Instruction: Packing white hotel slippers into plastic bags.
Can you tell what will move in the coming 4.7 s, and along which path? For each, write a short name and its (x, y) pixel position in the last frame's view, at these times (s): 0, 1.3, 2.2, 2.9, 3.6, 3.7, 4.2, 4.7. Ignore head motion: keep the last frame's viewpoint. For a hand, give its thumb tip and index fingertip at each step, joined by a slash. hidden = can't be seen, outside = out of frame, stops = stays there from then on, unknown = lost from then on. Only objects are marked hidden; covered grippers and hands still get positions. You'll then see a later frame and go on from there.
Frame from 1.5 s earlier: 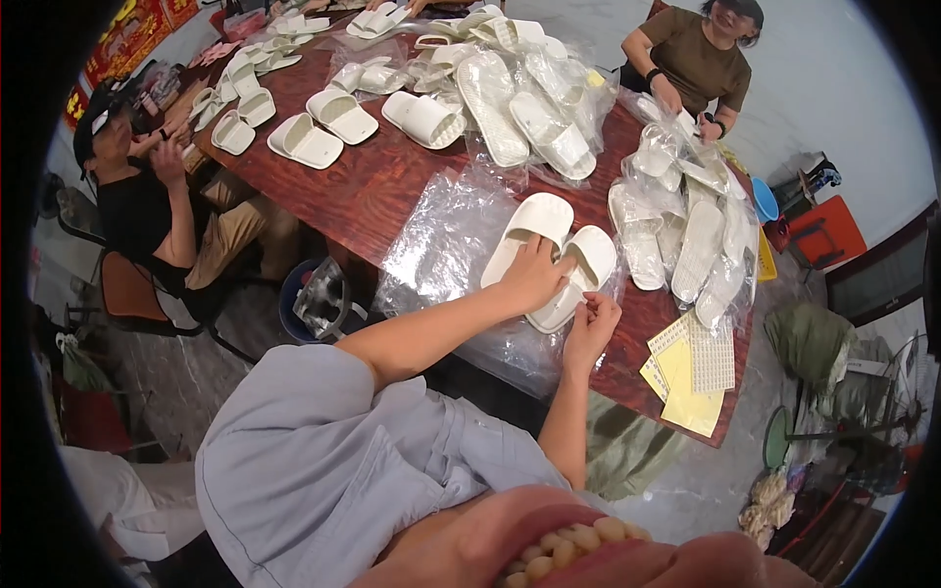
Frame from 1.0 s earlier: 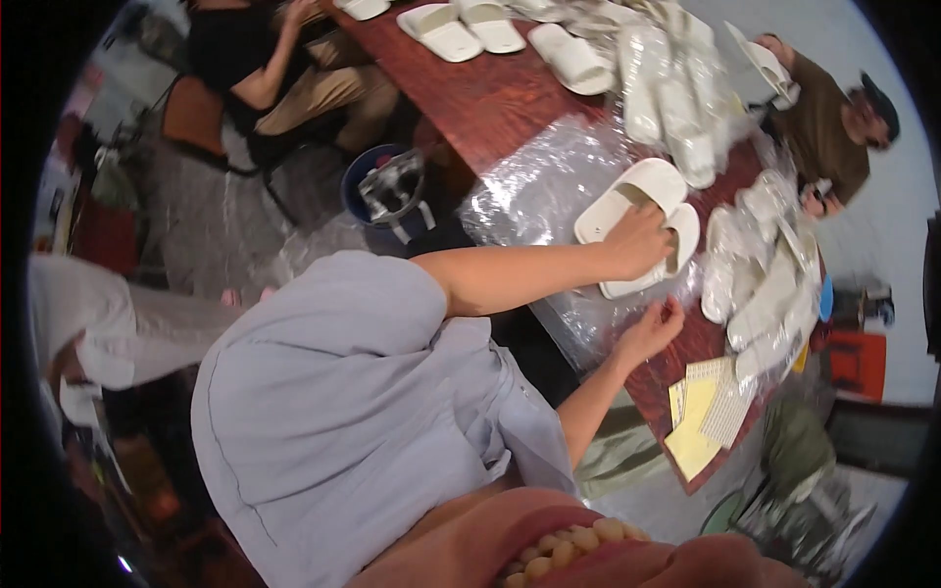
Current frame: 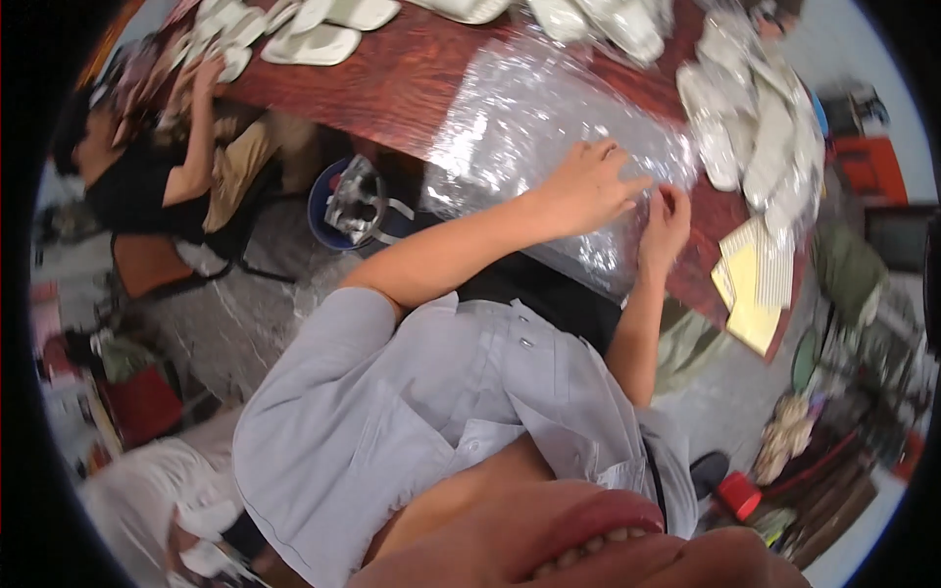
pair of white slippers: (782, 159) (787, 144) (609, 154) (592, 165) (590, 167) (594, 169) (567, 163) (556, 164)
clear plastic bag: (784, 163) (788, 152) (634, 166) (612, 197) (610, 193) (614, 195) (600, 190) (586, 192)
left hand: (621, 200)/(647, 174) (632, 259)/(663, 224) (652, 261)/(656, 230) (612, 183)/(623, 161) (527, 131)/(512, 129) (529, 132)/(514, 131) (503, 118)/(495, 119) (486, 102)/(481, 105)
right hand: (658, 198)/(662, 189) (793, 200)/(798, 196) (680, 165)/(673, 149) (676, 200)/(664, 182) (694, 240)/(701, 203) (693, 242)/(699, 211) (688, 251)/(691, 243) (657, 169)/(643, 168)

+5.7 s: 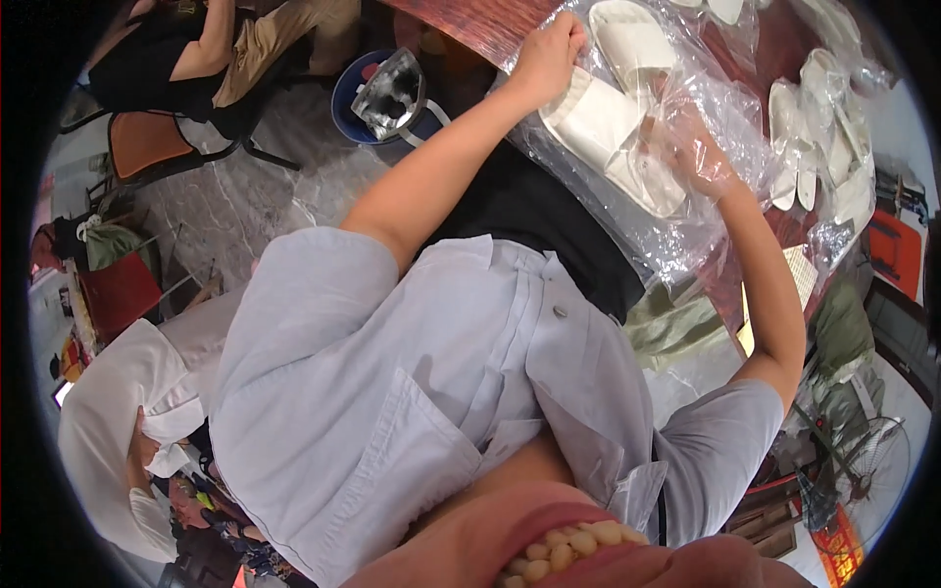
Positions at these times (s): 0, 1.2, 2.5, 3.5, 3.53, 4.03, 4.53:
pair of white slippers: (626, 106) (688, 160) (502, 181) (686, 117) (682, 120) (666, 158) (661, 156)
clear plastic bag: (647, 132) (721, 203) (683, 175) (645, 189) stops
left hand: (588, 39)/(580, 36) (632, 65)/(640, 39) (692, 148)/(723, 126) (654, 61)/(653, 49) (645, 47)/(646, 41) (661, 80)/(654, 38) (658, 76)/(661, 41)
right hand: (664, 156)/(658, 108) (704, 161)/(704, 139) (529, 153)/(527, 125) (686, 134)/(691, 123) (679, 133)/(685, 124) (711, 187)/(712, 168) (711, 212)/(712, 200)

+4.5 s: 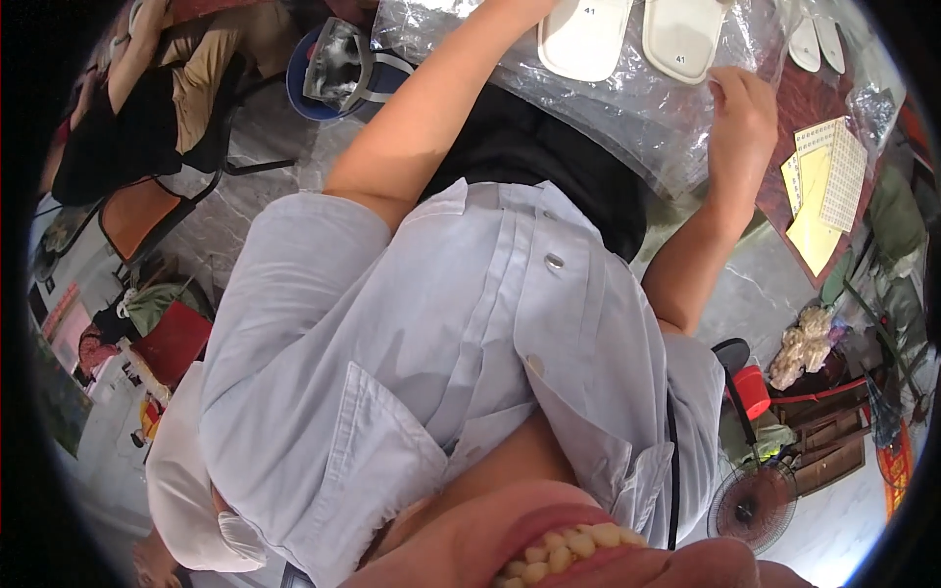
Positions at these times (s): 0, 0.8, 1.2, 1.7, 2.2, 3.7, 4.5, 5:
pair of white slippers: (635, 26) (674, 1) outside outside outside outside hidden hidden
right hand: (721, 82)/(719, 68) (678, 64)/(683, 52) (678, 67)/(684, 55) (664, 71)/(675, 65) (664, 71)/(676, 63) (731, 63)/(741, 39) (718, 60)/(730, 42) (725, 62)/(738, 42)

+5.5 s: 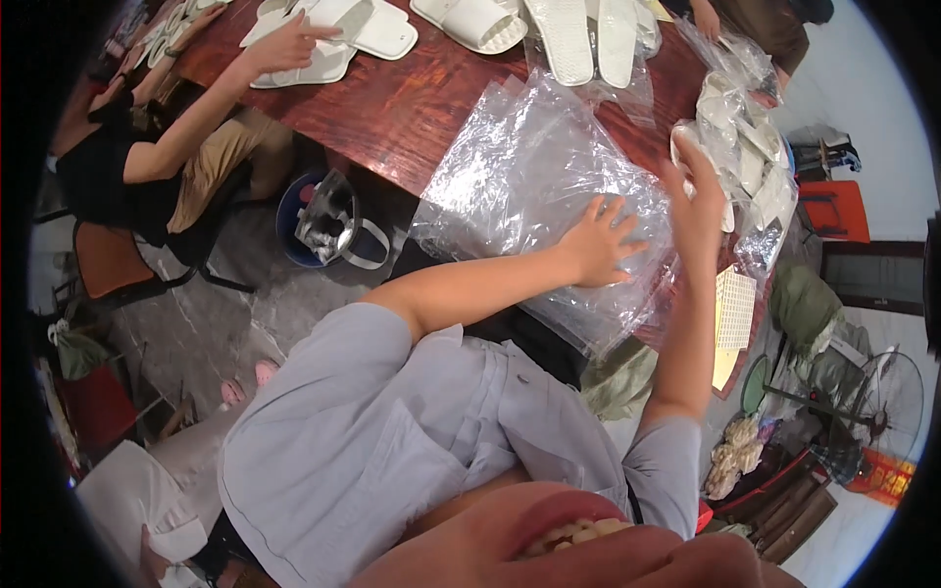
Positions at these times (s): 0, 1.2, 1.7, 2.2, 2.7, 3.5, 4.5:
pair of white slippers: (709, 169) (710, 179) (567, 196) (566, 194) (558, 184) (542, 162) (614, 212)
clear plastic bag: (709, 169) (738, 188) (585, 215) (589, 211) (577, 194) (534, 164) (593, 223)
left hand: (629, 281)/(646, 247) (631, 283)/(646, 246) (629, 288)/(644, 264) (632, 282)/(636, 259) (628, 269)/(635, 248) (544, 290)/(560, 262) (499, 130)/(483, 132)
right hand: (667, 164)/(676, 139) (822, 143)/(815, 117) (694, 181)/(690, 161) (669, 242)/(655, 226) (626, 186)/(629, 143) (533, 181)/(504, 144) (626, 223)/(612, 199)

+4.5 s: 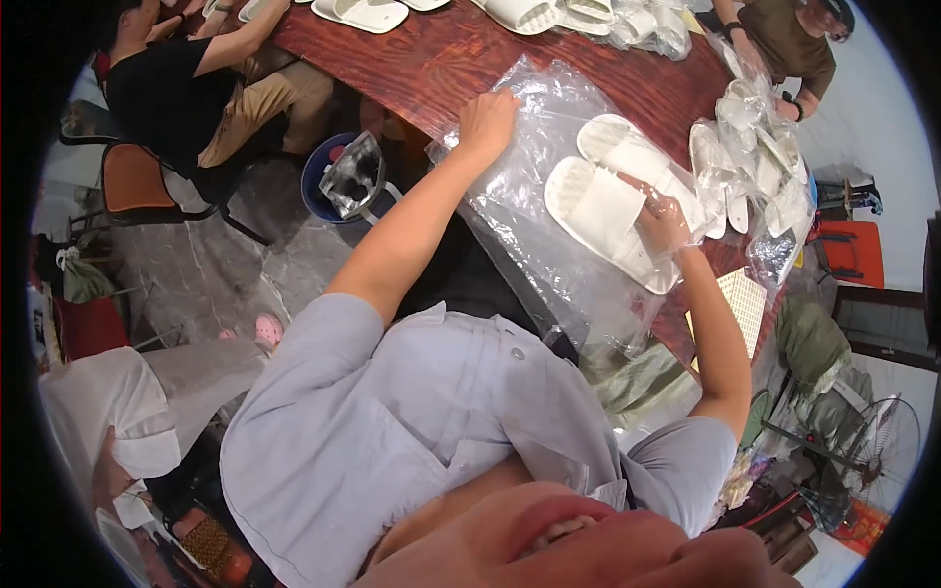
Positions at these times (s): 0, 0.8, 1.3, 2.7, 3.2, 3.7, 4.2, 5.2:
pair of white slippers: (625, 198) (624, 215) (728, 335) (634, 213) (628, 184) (612, 140) (619, 145) (585, 153)
clear plastic bag: (603, 206) (588, 225) (592, 232) (529, 206) (542, 183) (541, 145) stops
stack of clear plastic bags: (544, 198) (544, 198) (544, 198) (518, 205) (530, 182) (513, 171) stops
left hand: (519, 106)/(504, 108) (607, 178)/(621, 149) (603, 188)/(621, 158) (527, 91)/(492, 53) (549, 84)/(555, 79) (549, 30)/outside (621, 116)/(625, 79) (598, 125)/(615, 94)
right hand: (635, 205)/(623, 181) (633, 217)/(621, 190) (753, 352)/(772, 329) (627, 196)/(665, 182) (642, 164)/(676, 150) (560, 190)/(582, 151) (574, 211)/(616, 193) (631, 188)/(633, 180)

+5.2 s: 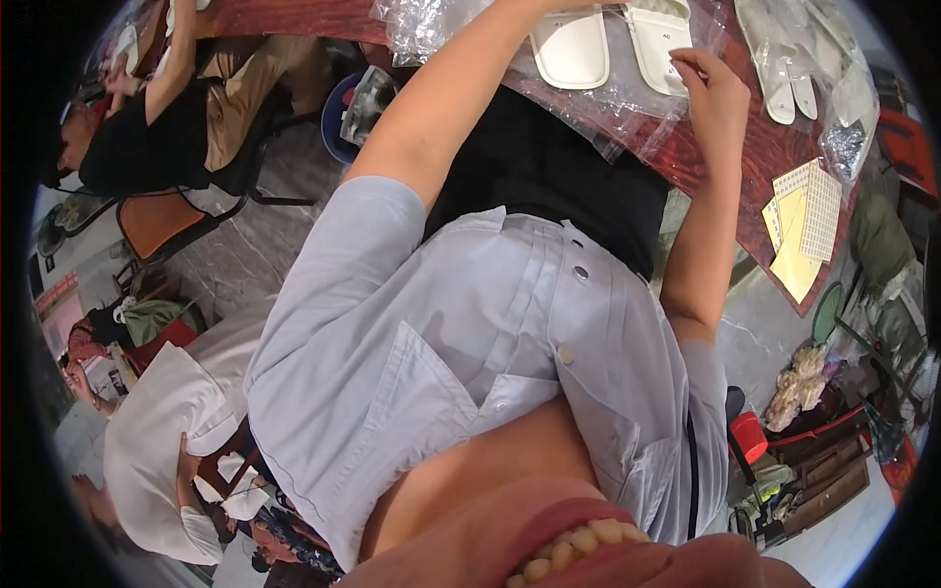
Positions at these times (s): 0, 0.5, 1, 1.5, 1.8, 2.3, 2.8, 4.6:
pair of white slippers: (615, 32) (606, 33) (603, 29) (608, 23) (600, 19) (604, 21) (608, 27) hidden
right hand: (679, 67)/(678, 57) (671, 77)/(673, 69) (554, 28)/(557, 23) (559, 26)/(567, 24) (555, 22)/(561, 19) (584, 39)/(584, 42) (571, 27)/(573, 22) (472, 161)/(461, 85)

